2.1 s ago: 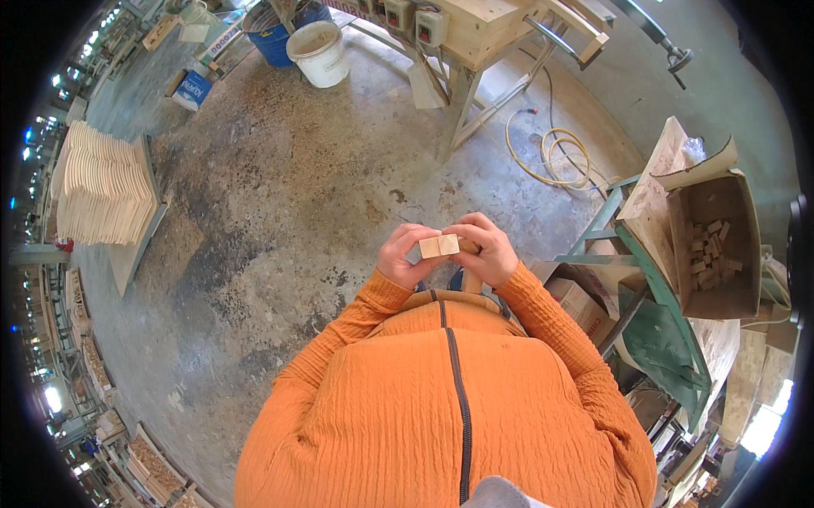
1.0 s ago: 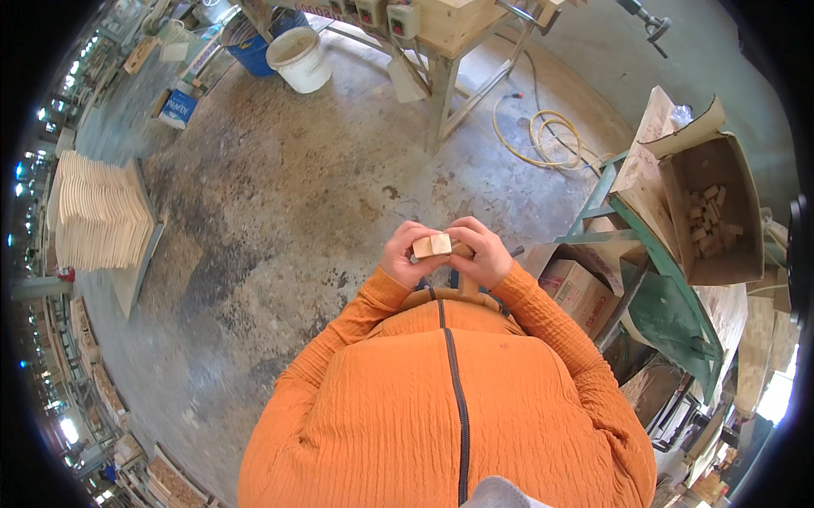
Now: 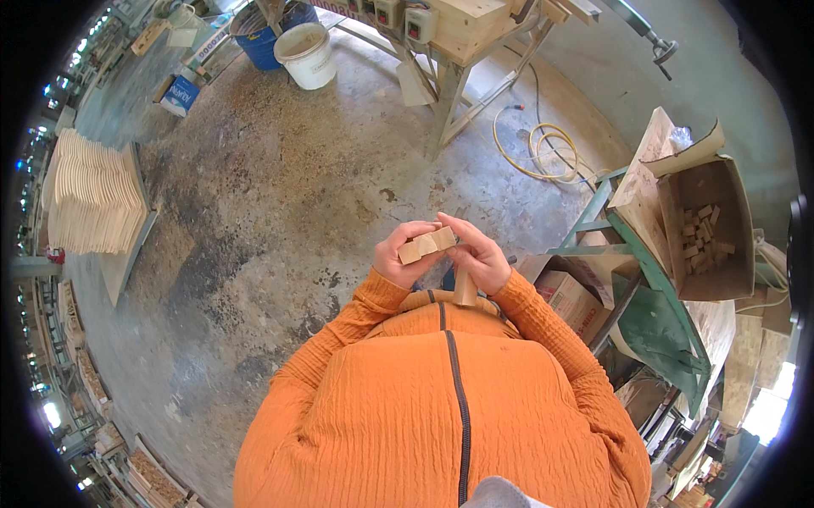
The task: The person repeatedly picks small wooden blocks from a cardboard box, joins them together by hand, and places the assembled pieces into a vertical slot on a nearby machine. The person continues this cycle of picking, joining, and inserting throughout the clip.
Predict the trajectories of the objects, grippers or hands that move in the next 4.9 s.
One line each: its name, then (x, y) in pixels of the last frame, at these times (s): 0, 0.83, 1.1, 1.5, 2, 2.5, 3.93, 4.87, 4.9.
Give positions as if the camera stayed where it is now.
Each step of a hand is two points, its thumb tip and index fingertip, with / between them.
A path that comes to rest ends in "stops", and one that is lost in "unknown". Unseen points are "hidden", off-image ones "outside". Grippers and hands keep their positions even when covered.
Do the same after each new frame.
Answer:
bunch of four small wooden blocks: (427, 245) (436, 232) (432, 240) (435, 252) (432, 249) (438, 243) (387, 91) (290, 128) (291, 130)
left hand: (441, 250)/(433, 225) (436, 247)/(430, 225) (437, 251)/(430, 229) (436, 262)/(433, 239) (433, 259)/(430, 237) (441, 253)/(435, 232) (394, 103)/(382, 93) (288, 98)/(318, 111) (288, 99)/(318, 112)
right hand: (450, 254)/(440, 217) (466, 231)/(462, 206) (457, 250)/(452, 223) (456, 258)/(448, 235) (451, 257)/(443, 235) (457, 252)/(449, 227) (385, 121)/(408, 59) (290, 148)/(293, 94) (290, 149)/(293, 96)

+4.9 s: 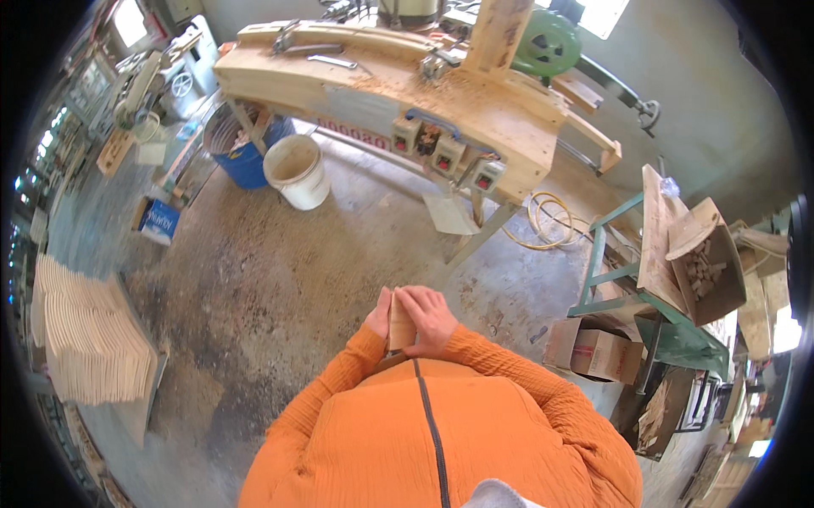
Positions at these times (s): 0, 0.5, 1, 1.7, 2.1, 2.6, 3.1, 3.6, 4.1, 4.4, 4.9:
bunch of four small wooden blocks: (401, 323) (387, 323) (384, 301) (389, 293) (385, 284) (381, 289) (381, 298) (366, 301) (374, 297) (385, 296) (352, 273)
left hand: (381, 284)/(413, 291) (389, 305)/(385, 293) (398, 295)/(391, 287) (400, 298)/(394, 289) (397, 298)/(384, 299) (392, 297)/(387, 297) (396, 305)/(389, 295) (381, 299)/(374, 289) (360, 303)/(376, 297) (372, 303)/(391, 295) (333, 232)/(370, 243)
right hand: (408, 344)/(401, 290) (398, 342)/(386, 290) (399, 336)/(384, 285) (396, 324)/(393, 273) (391, 311)/(394, 257) (390, 315)/(381, 271) (390, 325)/(377, 282) (375, 322)/(360, 290) (376, 326)/(371, 269) (385, 323)/(382, 267) (359, 285)/(340, 240)

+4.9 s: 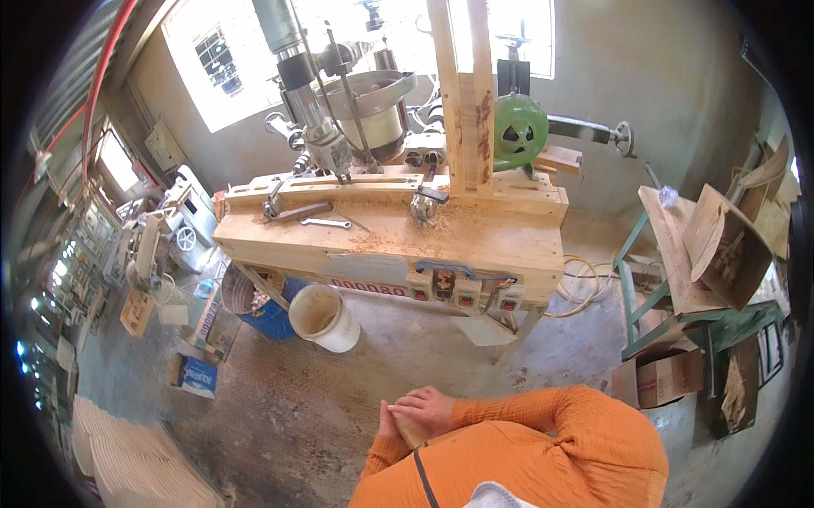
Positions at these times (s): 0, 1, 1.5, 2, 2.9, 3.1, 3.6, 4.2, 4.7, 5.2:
bunch of four small wooden blocks: (411, 428) (378, 399) (356, 426) (347, 437) outside outside outside outside hidden hidden
left hand: (382, 397)/(419, 394) (358, 371)/(383, 371) (341, 395)/(365, 397) (332, 406)/(356, 409) (344, 387)/(351, 386) (360, 386)/(366, 379) (372, 380)/(374, 380) (372, 393)/(372, 391) (374, 406)/(372, 404) (400, 460)/(397, 455)
right hand: (420, 436)/(391, 406) (388, 417)/(363, 376) (363, 439)/(340, 402) (351, 453)/(329, 413) outside outside outside outside (505, 15)/outside unknown

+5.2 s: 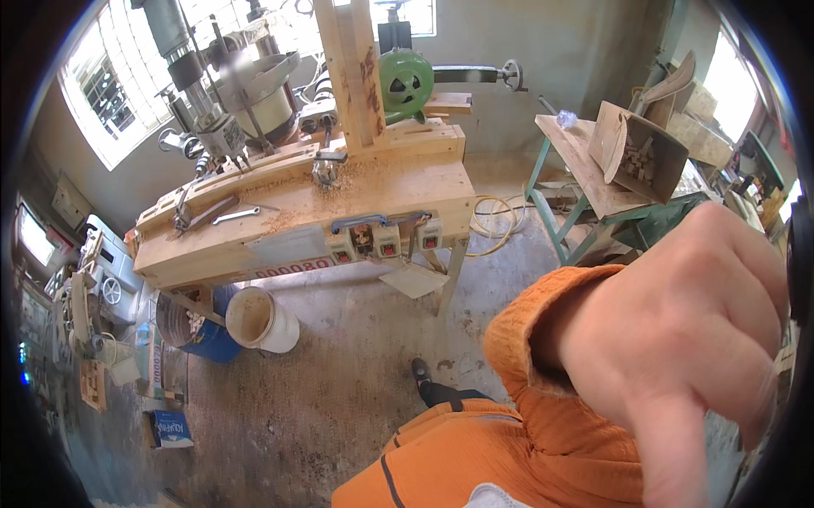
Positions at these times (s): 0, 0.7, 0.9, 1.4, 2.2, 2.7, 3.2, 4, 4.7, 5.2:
left hand: (383, 431)/(378, 427) (445, 400)/(438, 395) (477, 380)/(471, 373) (551, 338)/(543, 334) (567, 243)/(560, 242) (539, 281)/(528, 285) (563, 253)/(553, 254) (632, 170)/(633, 175) (626, 187)/(617, 183) (635, 190)/(633, 190)

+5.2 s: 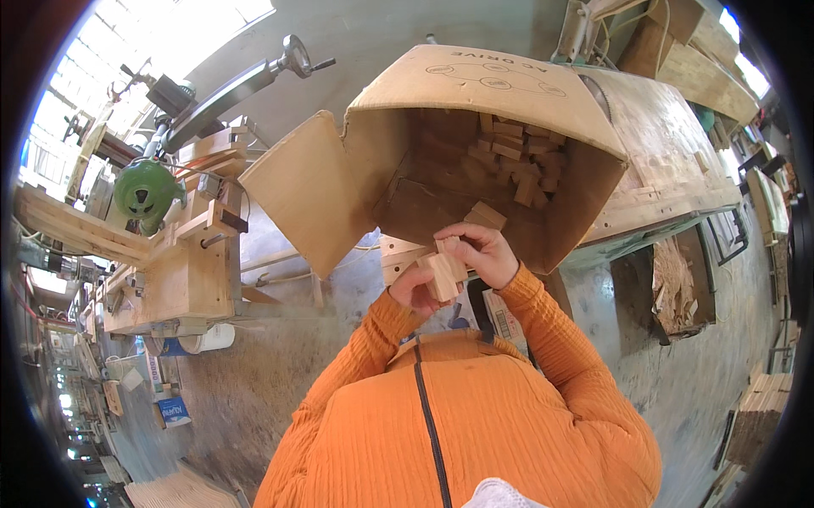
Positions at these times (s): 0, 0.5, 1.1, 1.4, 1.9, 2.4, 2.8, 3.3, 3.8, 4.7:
bunch of three small wooden blocks: (444, 269) (442, 264) (432, 267) (432, 272) (432, 290) (378, 326) (313, 367) (314, 409) (339, 424) (357, 442)
left hand: (427, 272)/(451, 254) (455, 289)/(439, 244) (424, 283)/(426, 258) (433, 284)/(427, 260) (441, 307)/(432, 275) (388, 331)/(373, 307) (320, 374)/(303, 350) (299, 402)/(311, 383) (337, 432)/(350, 410) (369, 450)/(354, 433)
right hand: (453, 243)/(442, 237) (460, 252)/(448, 240) (446, 282)/(442, 260) (442, 286)/(445, 260) (451, 297)/(446, 265) (400, 326)/(395, 303) (325, 382)/(312, 342) (329, 422)/(295, 395) (359, 437)/(328, 414) (372, 451)/(341, 436)

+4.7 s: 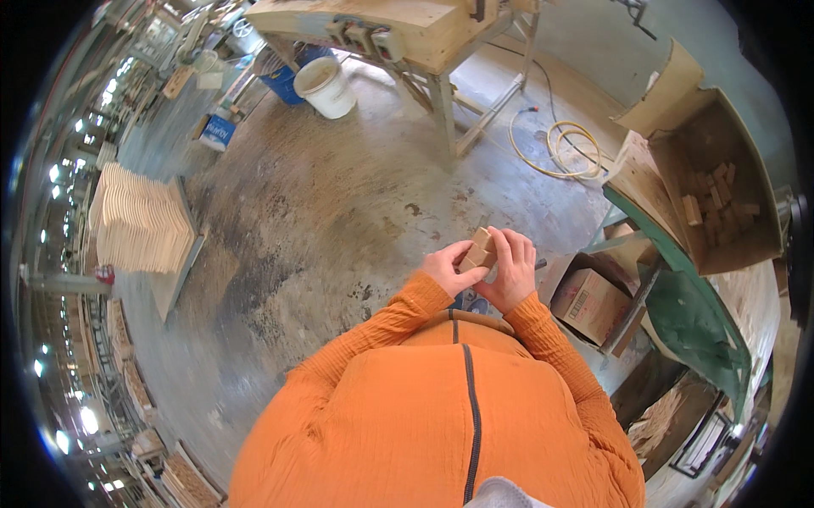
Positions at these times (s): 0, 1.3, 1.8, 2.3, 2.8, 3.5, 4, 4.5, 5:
bunch of three small wooden blocks: (478, 253) (444, 258) (380, 242) (293, 227) (289, 214) (310, 115) (333, 25) hidden hidden
left hand: (481, 270)/(474, 246) (467, 261)/(459, 243) (388, 248)/(384, 236) (281, 223)/(301, 221) (277, 182)/(313, 184) (299, 96)/(333, 97) (332, 118)/(334, 120) (309, 118)/(308, 123) (320, 113)/(321, 118)
right hand: (479, 274)/(492, 229) (456, 286)/(446, 248) (387, 260)/(372, 219) (301, 243)/(283, 204) (297, 223)/(273, 191) (315, 122)/(305, 93) (332, 43)/(341, 8) unknown

